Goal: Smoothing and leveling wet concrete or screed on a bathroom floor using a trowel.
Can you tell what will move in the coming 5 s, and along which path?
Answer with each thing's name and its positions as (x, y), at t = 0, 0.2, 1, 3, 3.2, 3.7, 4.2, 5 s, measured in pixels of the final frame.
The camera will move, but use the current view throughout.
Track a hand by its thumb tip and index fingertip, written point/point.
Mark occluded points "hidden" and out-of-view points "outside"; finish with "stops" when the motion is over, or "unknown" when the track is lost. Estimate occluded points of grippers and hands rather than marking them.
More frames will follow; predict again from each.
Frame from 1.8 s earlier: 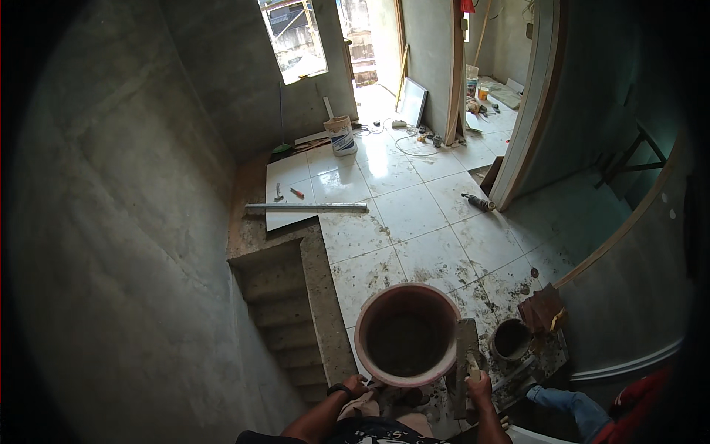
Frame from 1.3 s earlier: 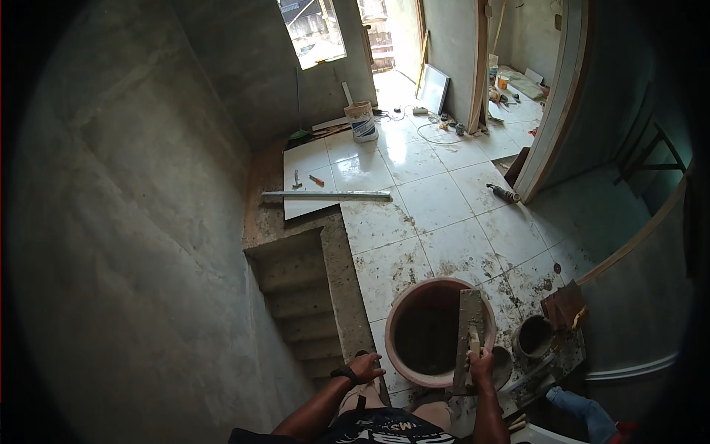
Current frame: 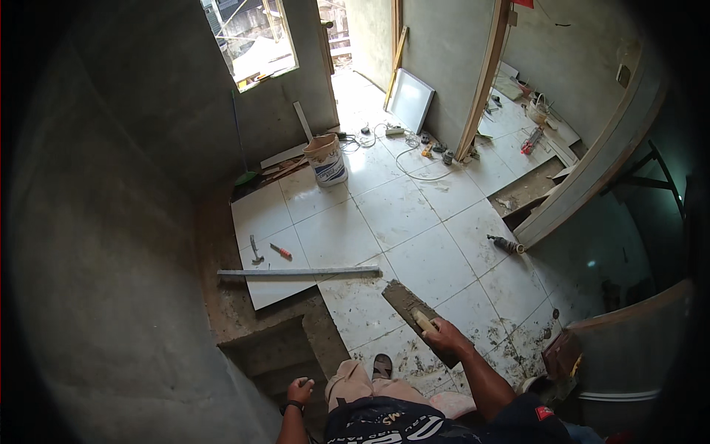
long rectangular trowel with wooden handle: (423, 321) (419, 293) (472, 248) (366, 64) (360, 66) (344, 70) (363, 72) (358, 75)
left hand: (312, 381)/(307, 379) (325, 333)/(320, 330) (327, 215)/(320, 219) (314, 37)/(301, 32) stops
right hand: (427, 335)/(430, 328) (421, 301)/(425, 302) (470, 246)/(472, 251) (367, 62)/(371, 66) (361, 64)/(363, 67) (346, 68)/(348, 71) (360, 70)/(364, 75) (356, 73)/(360, 78)

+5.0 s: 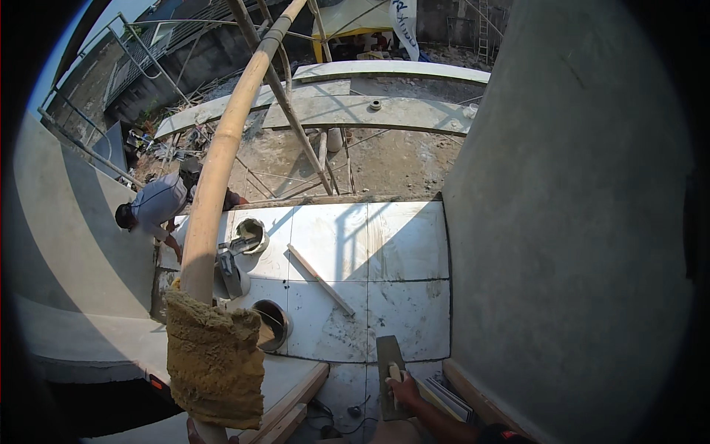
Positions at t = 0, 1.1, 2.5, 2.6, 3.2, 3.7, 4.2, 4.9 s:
long rectangular trowel with wooden handle: (393, 375) (379, 369) (400, 409) (409, 424) outside outside (416, 402) (383, 428)
left hand: (236, 440)/(192, 425) (242, 439)/(199, 418) outside outside outside outside outside outside
right hand: (387, 380)/(395, 374) (373, 374)/(381, 368) (398, 417)/(412, 405) (406, 430)/(419, 419) outside outside/(402, 442) (402, 410)/(413, 400) (387, 431)/(393, 423)

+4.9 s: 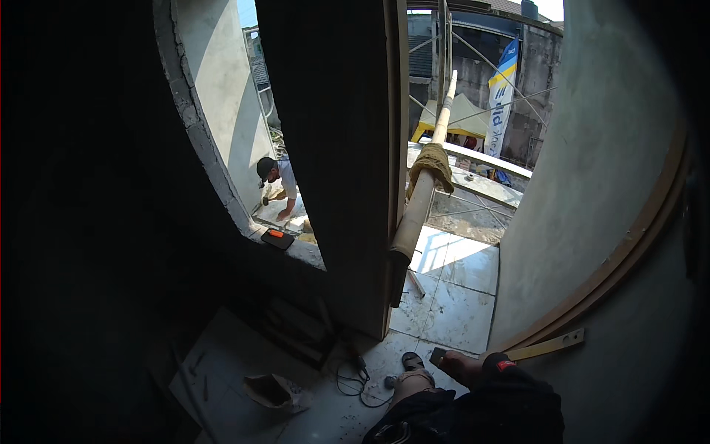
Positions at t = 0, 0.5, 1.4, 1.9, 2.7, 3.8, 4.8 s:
long rectangular trowel with wooden handle: (440, 359) (343, 423) outside outside hidden hidden hidden
right hand: (446, 359)/(451, 355) (366, 399)/(363, 392) outside outside unknown

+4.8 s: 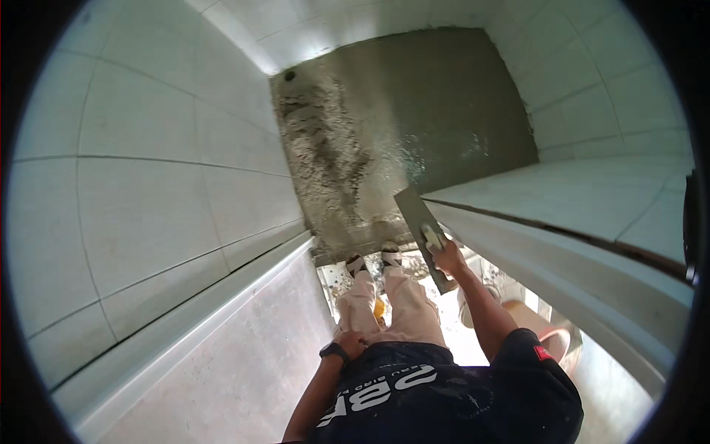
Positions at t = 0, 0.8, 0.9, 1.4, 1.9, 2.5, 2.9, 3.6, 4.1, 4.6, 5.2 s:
long rectangular trowel with wooden handle: (428, 239) (439, 275) (439, 276) (439, 285) (437, 285) (435, 286) (433, 281) (424, 229) (407, 165) (358, 113) (335, 99)
left hand: (366, 344)/(363, 342) (346, 344)/(343, 336) (344, 343)/(341, 335) (345, 341)/(345, 327) (347, 338)/(344, 325) (346, 336)/(343, 327) (350, 335)/(347, 328) (383, 286)/(376, 272) (376, 222)/(370, 210) (365, 150)/(363, 151) (380, 137)/(382, 140)
right hand: (428, 248)/(436, 239) (438, 282)/(445, 280) (437, 283)/(445, 281) (437, 292)/(445, 288) (436, 295)/(443, 289) (434, 297)/(441, 291) (433, 295)/(440, 285) (423, 241)/(429, 230) (404, 171)/(410, 169) (363, 115)/(370, 115) (341, 107)/(342, 102)

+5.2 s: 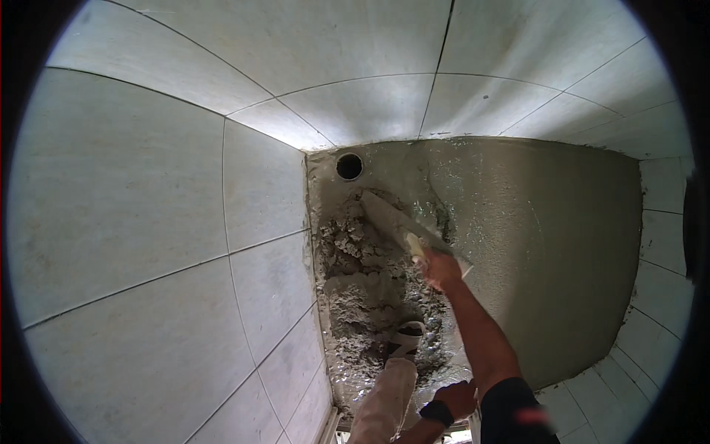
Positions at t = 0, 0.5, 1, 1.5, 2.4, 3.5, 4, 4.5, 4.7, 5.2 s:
long rectangular trowel with wooden handle: (413, 236) (420, 218) (435, 210) (409, 239) (392, 222) (407, 263) (359, 244) (355, 211) (360, 211) (352, 205)
left hand: (472, 398)/(471, 388) (478, 393)/(477, 380) (497, 395)/(491, 386) (469, 380)/(466, 374) (432, 322)/(416, 309) (435, 323)/(422, 312) (379, 328)/(367, 323) (359, 338)/(367, 325) (352, 341)/(362, 326) (359, 334)/(373, 320)
right hand: (421, 263)/(425, 244) (428, 238)/(437, 224) (444, 224)/(450, 218) (430, 263)/(432, 242) (403, 242)/(408, 230) (412, 283)/(417, 268) (372, 264)/(369, 247) (346, 238)/(355, 217) (351, 236)/(361, 218) (357, 222)/(367, 210)

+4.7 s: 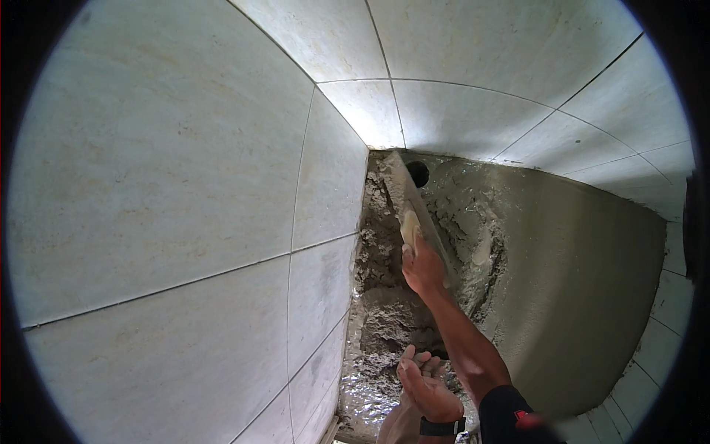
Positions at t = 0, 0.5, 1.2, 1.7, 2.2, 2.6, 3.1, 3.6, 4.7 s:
long rectangular trowel with wooden handle: (417, 224) (407, 216) (417, 220) (422, 212) (435, 221) (436, 247) (444, 237) (429, 244) (427, 228)
left hand: (404, 365)/(411, 349) (412, 359)/(422, 343) (433, 354)/(445, 339) (448, 352)/(458, 338) (460, 348)/(469, 337) (472, 352)/(481, 339) (470, 358)/(479, 346) (465, 351)/(478, 339) (490, 349)/(502, 338)
right hand: (405, 249)/(416, 231) (412, 235)/(420, 224) (430, 241)/(437, 229) (434, 227)/(440, 213) (447, 247)/(450, 232) (450, 270)/(451, 257) (460, 257)/(461, 250) (447, 259)/(450, 248) (443, 238)/(445, 230)

